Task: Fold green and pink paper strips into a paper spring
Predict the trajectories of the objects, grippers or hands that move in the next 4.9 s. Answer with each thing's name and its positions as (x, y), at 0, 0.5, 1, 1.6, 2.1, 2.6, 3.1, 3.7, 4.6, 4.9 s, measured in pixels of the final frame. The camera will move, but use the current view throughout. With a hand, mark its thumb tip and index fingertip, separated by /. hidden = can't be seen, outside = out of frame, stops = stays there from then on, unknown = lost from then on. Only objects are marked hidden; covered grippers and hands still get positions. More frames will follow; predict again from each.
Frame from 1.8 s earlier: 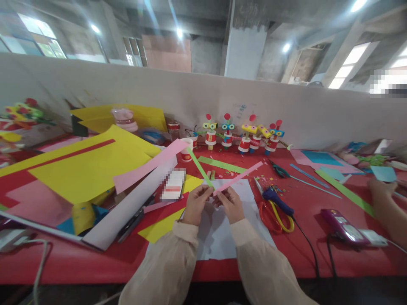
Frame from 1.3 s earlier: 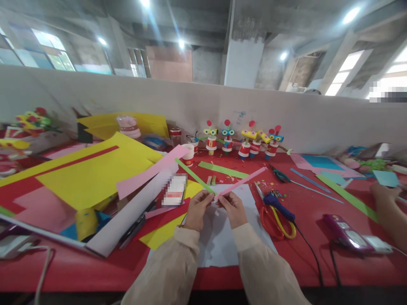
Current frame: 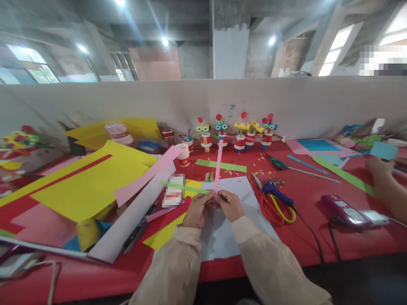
left hand: (215, 193)/(213, 196) (215, 192)/(214, 196) (211, 190)/(211, 191) (213, 191)/(212, 192) (215, 194)/(211, 186) (213, 193)/(213, 188) (215, 196)/(215, 190) (214, 193)/(212, 193) stops
right hand: (214, 195)/(216, 204) (214, 194)/(216, 203) (226, 189)/(222, 187) (221, 193)/(217, 191) (213, 199)/(215, 195) (214, 199)/(214, 194) (214, 200)/(214, 195) (212, 199)/(213, 194) (215, 195)/(215, 194) (215, 195)/(215, 194)

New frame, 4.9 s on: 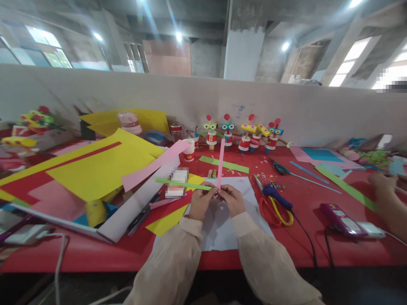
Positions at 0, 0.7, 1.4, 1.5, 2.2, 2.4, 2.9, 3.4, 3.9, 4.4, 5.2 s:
right hand: (218, 190)/(218, 190) (219, 189)/(220, 190) (218, 192)/(217, 189) (218, 192)/(217, 188) (220, 189)/(219, 192) (219, 190)/(219, 191) (219, 189)/(220, 191) (228, 184)/(225, 189) (235, 181)/(231, 187) (216, 192)/(217, 186) (217, 191)/(217, 193)

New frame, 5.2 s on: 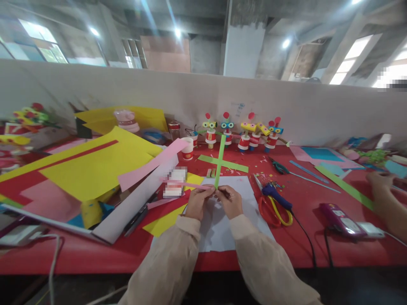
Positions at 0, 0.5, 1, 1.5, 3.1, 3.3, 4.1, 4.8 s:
joined green and pink paper strips: (216, 188) (219, 186) (215, 178) (217, 175) stops
left hand: (216, 190)/(214, 189) (219, 187)/(219, 186) (214, 179)/(214, 180) (216, 176)/(220, 178) (215, 172)/(217, 175) unknown
right hand: (216, 191)/(216, 193) (218, 188)/(219, 190) (214, 181)/(214, 183) (219, 177)/(218, 180) (218, 174)/(219, 176) (217, 172)/(217, 175) (217, 171)/(217, 172) (216, 172)/(216, 172)

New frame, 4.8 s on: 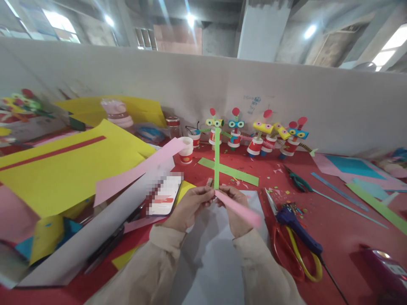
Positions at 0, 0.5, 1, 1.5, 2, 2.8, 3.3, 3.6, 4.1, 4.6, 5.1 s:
joined green and pink paper strips: (217, 191) (215, 188) (217, 191) (217, 192) (218, 193) (217, 196) (217, 195) (217, 195) (207, 194) (209, 190) (215, 192)
left hand: (218, 193)/(216, 196) (216, 189)/(216, 191) (217, 191)/(219, 191) (218, 192)/(218, 186) (220, 194)/(218, 192) (220, 196)/(217, 196) (220, 196)/(220, 193) (220, 197)/(220, 193) (209, 198)/(208, 195) (210, 189)/(208, 190) (215, 192)/(214, 194)
right hand: (217, 191)/(217, 189) (216, 193)/(213, 190) (218, 189)/(216, 195) (220, 188)/(217, 194) (223, 188)/(221, 192) (221, 189)/(222, 191) (223, 188)/(223, 186) (222, 188)/(223, 190) (249, 178)/(246, 176) (214, 193)/(215, 186) (216, 193)/(214, 195)

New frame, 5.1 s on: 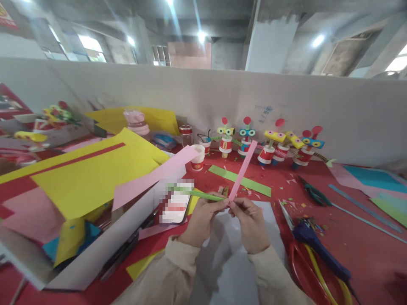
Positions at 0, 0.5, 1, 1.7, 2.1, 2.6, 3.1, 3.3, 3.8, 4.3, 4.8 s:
left hand: (230, 201)/(228, 204) (233, 204)/(232, 201) (230, 202)/(229, 199) (232, 202)/(226, 200) (229, 200)/(224, 197) (228, 199)/(229, 199) (226, 200)/(222, 196) (228, 200)/(222, 197) (231, 201)/(231, 198) (224, 194)/(225, 201) (232, 199)/(233, 208)
right hand: (231, 202)/(229, 204) (235, 198)/(233, 200) (233, 199)/(233, 200) (231, 203)/(230, 199) (231, 201)/(228, 201) (230, 200)/(229, 204) (226, 205)/(228, 198) (229, 202)/(229, 199) (232, 201)/(231, 202) (244, 196)/(238, 203) (232, 200)/(230, 202)

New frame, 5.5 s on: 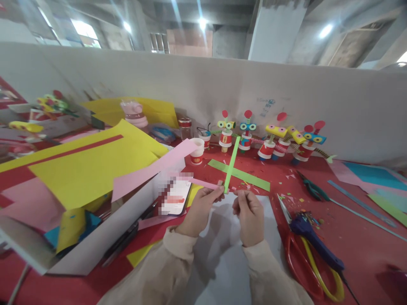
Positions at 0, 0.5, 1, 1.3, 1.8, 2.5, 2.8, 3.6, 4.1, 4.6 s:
left hand: (225, 187)/(224, 197) (228, 190)/(227, 201) (228, 191)/(228, 200) (226, 191)/(226, 200) (230, 193)/(231, 197) (229, 192)/(226, 198) (225, 194)/(222, 201) (230, 197)/(229, 198) stops
right hand: (241, 192)/(234, 195) (232, 193)/(228, 192) (231, 194)/(226, 194) (231, 196)/(226, 191) (233, 194)/(228, 190) (227, 197)/(225, 205) (225, 199)/(223, 206) (233, 194)/(230, 193) (232, 195)/(230, 193) (229, 197)/(225, 194)

